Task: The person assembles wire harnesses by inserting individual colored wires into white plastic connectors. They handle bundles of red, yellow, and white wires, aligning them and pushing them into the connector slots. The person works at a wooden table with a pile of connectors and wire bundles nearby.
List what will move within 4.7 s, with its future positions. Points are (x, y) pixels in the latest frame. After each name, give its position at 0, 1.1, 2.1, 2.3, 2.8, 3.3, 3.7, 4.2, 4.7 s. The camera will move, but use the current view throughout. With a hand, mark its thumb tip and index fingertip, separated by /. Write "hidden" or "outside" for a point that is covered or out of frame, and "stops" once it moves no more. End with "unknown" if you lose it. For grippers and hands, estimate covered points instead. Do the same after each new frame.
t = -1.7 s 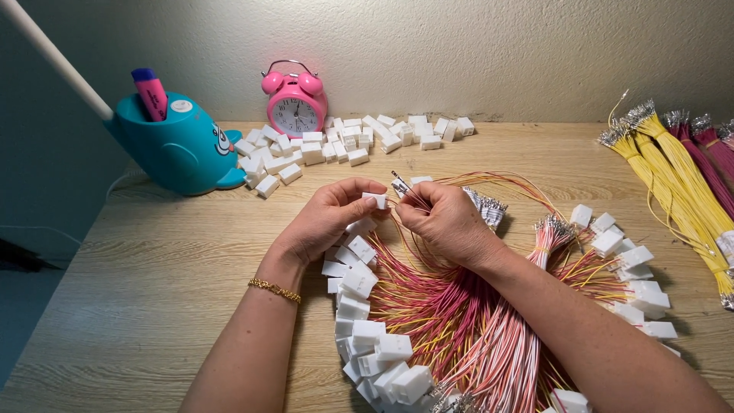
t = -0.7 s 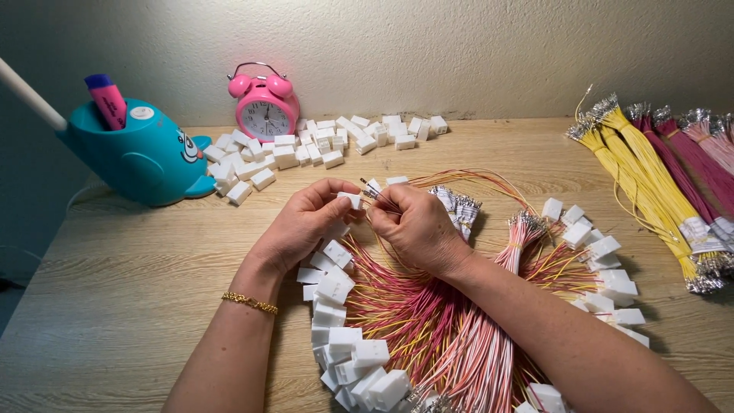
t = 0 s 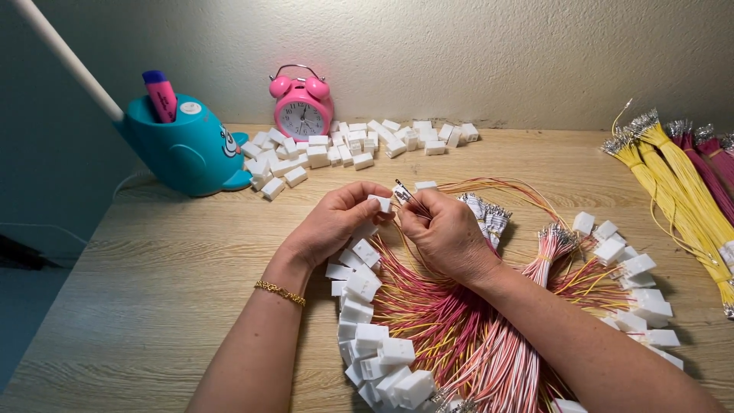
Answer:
bunch of colored wires with white connector: (412, 201) (412, 201) (405, 218) (402, 216) (412, 209) stops

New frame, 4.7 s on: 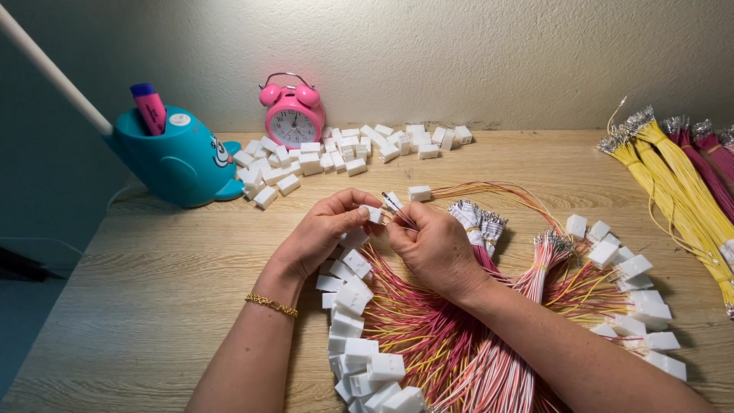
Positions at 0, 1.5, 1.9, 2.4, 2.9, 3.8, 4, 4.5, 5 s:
bunch of colored wires with white connector: (401, 213) (410, 209) (406, 208) (404, 211) (402, 212) (418, 204) (415, 206) (406, 212) (398, 216)

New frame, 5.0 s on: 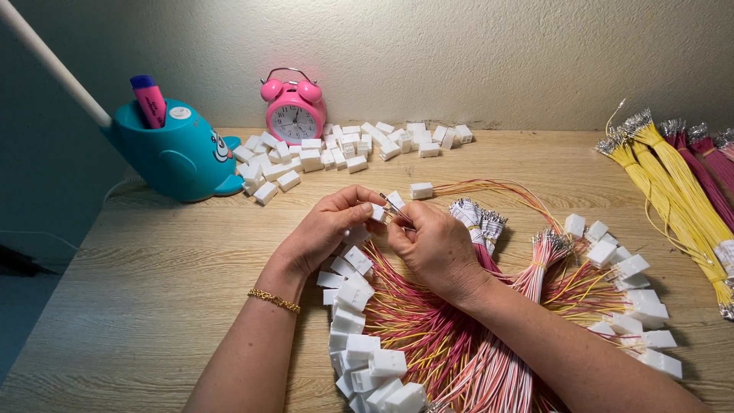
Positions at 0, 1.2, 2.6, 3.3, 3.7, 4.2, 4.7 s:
bunch of colored wires with white connector: (399, 212) (401, 211) (403, 211) (416, 204) (412, 198) stops
left hand: (373, 210)/(384, 203) (375, 213)/(385, 202) (380, 215)/(385, 202) (377, 211)/(387, 201) (377, 207)/(389, 200) (385, 213)/(393, 203) (388, 212)/(391, 206)
right hand: (390, 225)/(396, 229) (394, 223)/(396, 227) (392, 222)/(397, 230) (407, 219)/(406, 224) (402, 208)/(407, 220) (401, 207)/(409, 224) (398, 213)/(408, 228)

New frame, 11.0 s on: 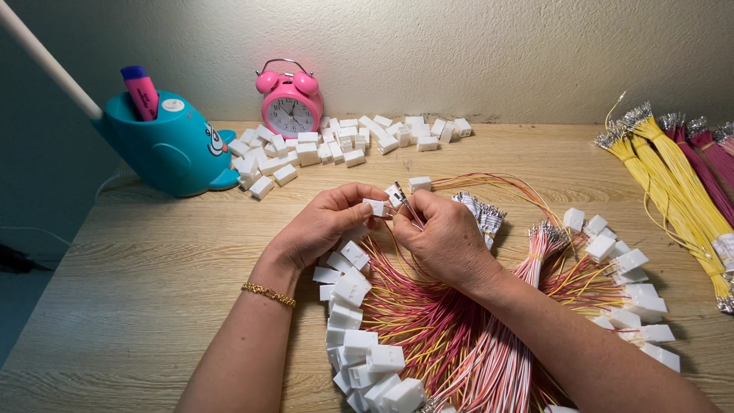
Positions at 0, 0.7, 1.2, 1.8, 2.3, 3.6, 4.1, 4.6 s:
right hand: (399, 216)/(405, 223) (399, 215)/(407, 222) (401, 215)/(414, 225) (409, 212)/(421, 232) (409, 213)/(418, 229) (399, 211)/(412, 225) (398, 213)/(413, 226) (396, 214)/(405, 223)

